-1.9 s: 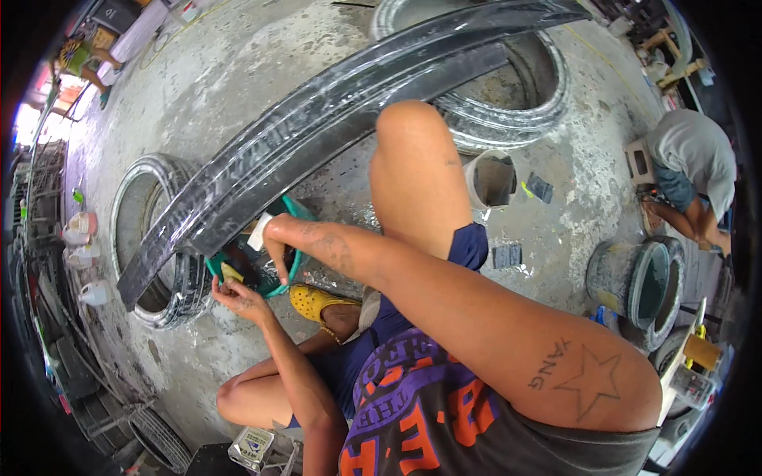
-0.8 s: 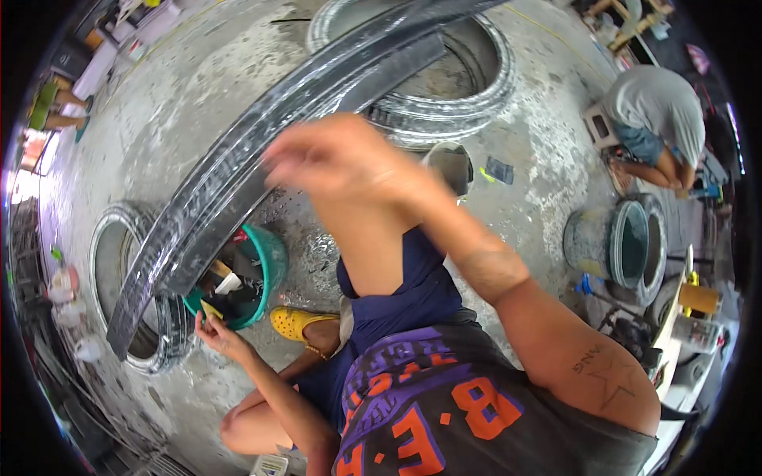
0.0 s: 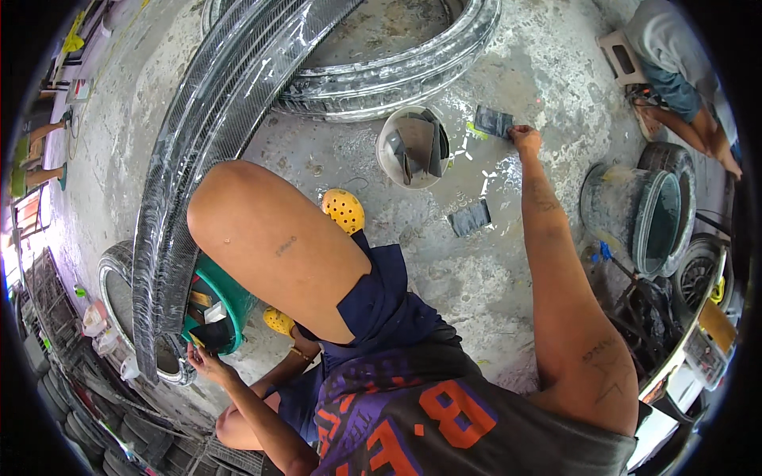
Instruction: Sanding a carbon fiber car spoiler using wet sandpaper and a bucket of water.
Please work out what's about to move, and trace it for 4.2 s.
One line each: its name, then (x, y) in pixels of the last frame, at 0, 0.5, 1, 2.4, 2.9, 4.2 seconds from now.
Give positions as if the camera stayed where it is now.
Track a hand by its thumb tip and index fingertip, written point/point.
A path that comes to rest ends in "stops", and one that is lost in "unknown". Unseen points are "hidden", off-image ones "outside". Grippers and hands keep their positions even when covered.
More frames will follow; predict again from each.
dark wet sandpaper sheet: (493, 121) (519, 104) (523, 64) (238, 293) hidden hidden
white sanding block: (214, 313) (214, 313) (214, 313) hidden (226, 276) (211, 325)
yellow-backed sandpaper piece: (196, 340) (200, 333) (208, 322) hidden hidden hidden
left hand: (196, 347)/(188, 342) (199, 337)/(192, 333) (206, 328)/(200, 325) (229, 306)/(221, 303) (230, 277)/(222, 265) (195, 313)/(204, 301)
right hand: (508, 128)/(514, 129) (536, 120)/(541, 120) (538, 114)/(544, 113) (234, 292)/(227, 287) (250, 269)/(250, 263) (202, 296)/(195, 294)

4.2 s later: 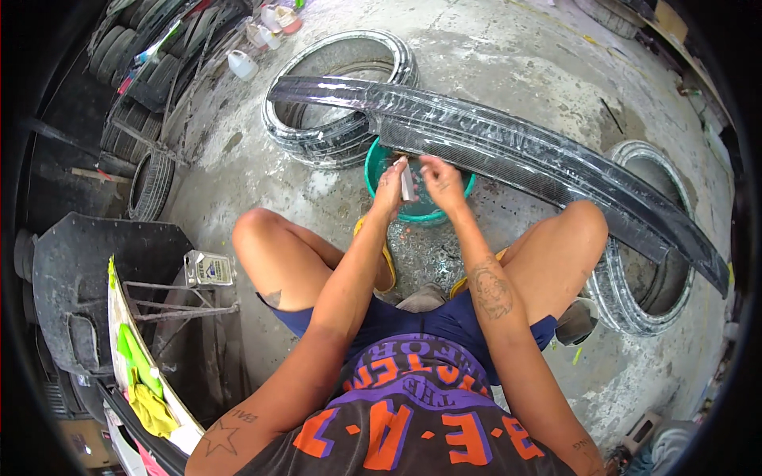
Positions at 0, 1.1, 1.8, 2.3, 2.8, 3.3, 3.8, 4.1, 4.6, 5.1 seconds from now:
dark wet sandpaper sheet: hidden hidden (423, 190) (425, 153) (417, 151) (403, 150) (401, 154) (400, 157) (404, 159) (417, 181)
white sanding block: (407, 183) hidden (397, 163) (378, 154) (390, 142) (380, 153) (390, 158) (387, 160) (385, 160) hidden
left hand: (404, 161)/(408, 167) (427, 187)/(419, 193) (403, 165)/(401, 174) (379, 139)/(392, 143) (397, 134)/(406, 130) (384, 140)/(391, 135) (389, 137)/(412, 138) (388, 137)/(411, 140) (390, 133)/(413, 140) (420, 191)/(416, 178)
right hand: (425, 169)/(422, 160) (431, 176)/(441, 189) (417, 173)/(421, 182) (436, 150)/(438, 150) (431, 153)/(431, 147) (419, 154)/(428, 146) (419, 157)/(420, 147) (417, 154)/(417, 139) (420, 154)/(418, 142) (430, 194)/(437, 182)

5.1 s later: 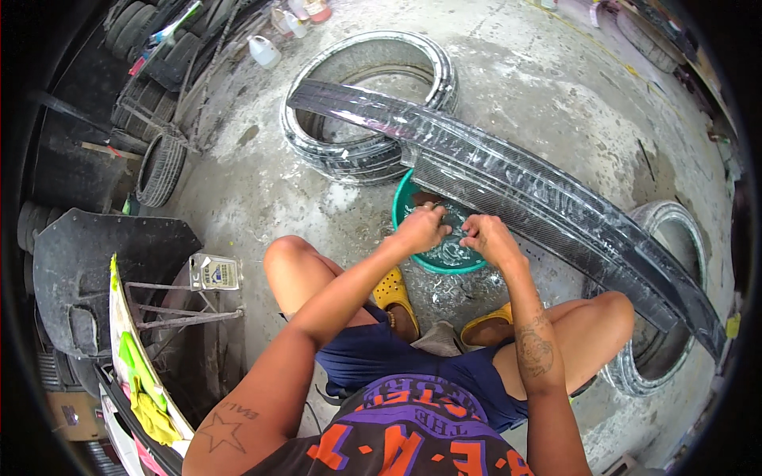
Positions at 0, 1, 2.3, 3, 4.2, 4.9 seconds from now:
carbon fiber spoiler: (518, 181) (519, 166) (523, 175) (538, 185) (583, 220) (616, 232)
dark wet sandpaper sheet: (445, 218) hidden (437, 253) (449, 212) (575, 187) (552, 171)
green water bucket: (448, 221) (454, 217) (440, 248) stops
left hand: (447, 231)/(445, 214) (439, 254)/(437, 238) (440, 271)/(435, 255) (463, 216)/(455, 204) (586, 184)/(576, 183) (555, 153)/(559, 165)
right hand: (460, 241)/(468, 228) (529, 157)/(546, 160) (524, 153)/(537, 143) (530, 207)/(536, 172) (654, 256)/(671, 247) (613, 223)/(645, 198)

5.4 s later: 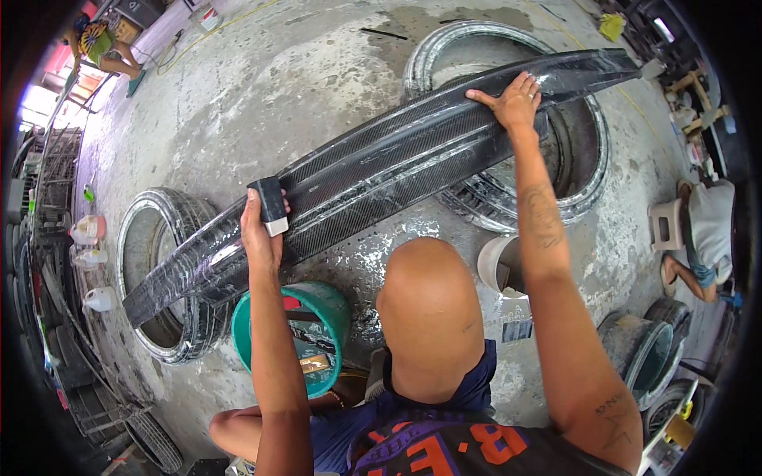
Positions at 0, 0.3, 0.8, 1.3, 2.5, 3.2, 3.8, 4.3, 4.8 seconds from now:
carbon fiber spoiler: (367, 170) (367, 170) (367, 170) (367, 170) (359, 178) (255, 217) (250, 213) (247, 283) (244, 267)
dark wet sandpaper sheet: (268, 199) (267, 199) (268, 198) (266, 201) (269, 199) (292, 331) (292, 322) (235, 320) (176, 314)
white sanding block: (275, 221) (274, 222) (275, 222) (272, 222) (278, 223) hidden hidden hidden (174, 309)
left hand: (249, 190)/(272, 184) (246, 191)/(269, 183) (246, 190)/(270, 184) (244, 191)/(267, 182) (251, 189)/(272, 182) (305, 333)/(290, 322) (304, 326)/(290, 319) (313, 315)/(300, 307) (186, 303)/(177, 309)
right hand: (464, 92)/(524, 71) (370, 143)/(425, 116) (432, 88)/(485, 86) (393, 138)/(447, 113) (404, 142)/(419, 108) (322, 162)/(332, 133) (324, 178)/(295, 158) (350, 215)/(293, 204) (341, 213)/(275, 191)

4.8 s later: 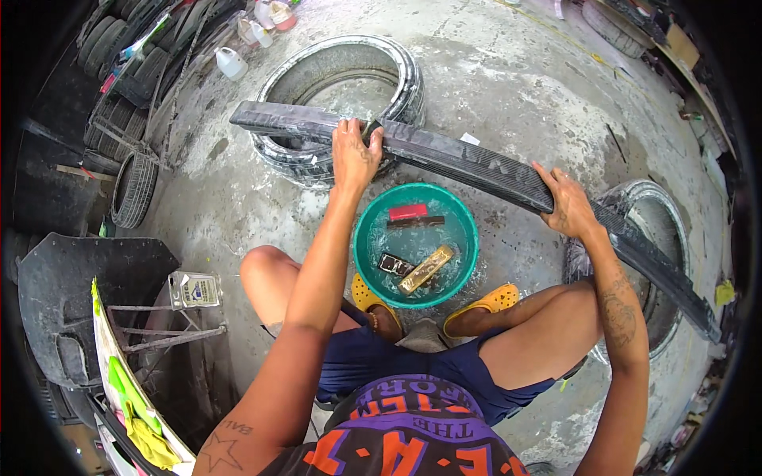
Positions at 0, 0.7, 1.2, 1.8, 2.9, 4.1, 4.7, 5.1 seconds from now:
carbon fiber spoiler: (491, 173) (489, 177) (455, 166) (469, 172) (435, 156) (438, 158) (441, 156) (445, 157)
dark wet sandpaper sheet: (369, 131) (356, 133) (347, 135) hidden (295, 125) (313, 130) (301, 128) (314, 133)
white sanding block: (373, 126) hidden hidden hidden hidden (315, 129) stops
left hand: (389, 135)/(376, 129) (451, 159)/(444, 153) (364, 137)/(358, 135) (360, 136)/(355, 132) (305, 127)/(297, 123) (302, 131)/(297, 123) (299, 127)/(291, 124) (305, 129)/(297, 127)
right hand: (547, 215)/(536, 160) (552, 224)/(536, 170) (559, 224)/(540, 171) (554, 227)/(539, 176) (565, 222)/(547, 171) (571, 228)/(551, 176) (568, 222)/(548, 173) (567, 222)/(549, 171)

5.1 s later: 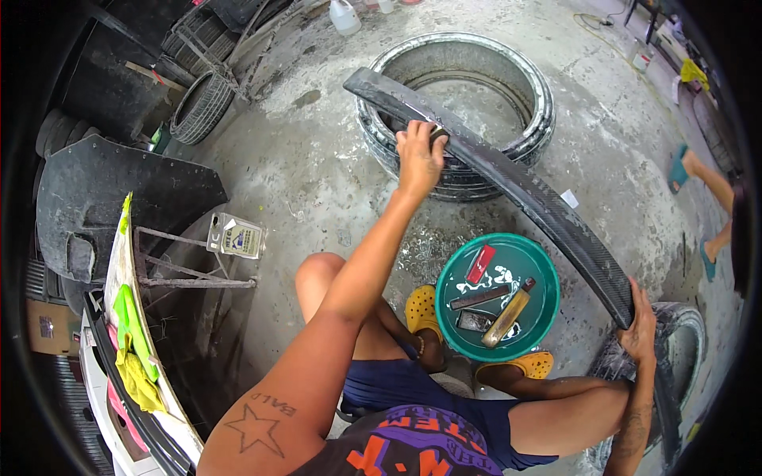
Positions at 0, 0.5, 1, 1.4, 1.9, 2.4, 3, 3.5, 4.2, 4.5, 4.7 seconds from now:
carbon fiber spoiler: (557, 220) (558, 216) (570, 236) (572, 241) (570, 239) (571, 240) (569, 224) (579, 222) (586, 223) (592, 227) (595, 228)
dark wet sandpaper sheet: (436, 133) (417, 120) (532, 203) (542, 207) (468, 152) (491, 220) (506, 277) (497, 150) (607, 217) (559, 160) (555, 156)
white sanding block: (438, 132) (418, 118) (536, 201) (546, 206) hidden hidden hidden (502, 148) (614, 221) (567, 160) (562, 155)
left hand: (428, 125)/(420, 119) (441, 131)/(432, 124) (516, 190)/(512, 181) (528, 197)/(522, 191) (497, 171)/(493, 168) (537, 204)/(530, 198) (507, 279)/(504, 267) (508, 169)/(497, 148) (598, 207)/(595, 182) (563, 161)/(551, 144) (573, 179)/(568, 167)
right hand: (627, 329)/(635, 277) (628, 326)/(635, 277) (625, 326)/(633, 275) (621, 326)/(630, 276) (621, 325)/(630, 275) (622, 324)/(631, 272) (628, 314)/(637, 263) (620, 284)/(636, 248) (626, 272)/(635, 241) stops

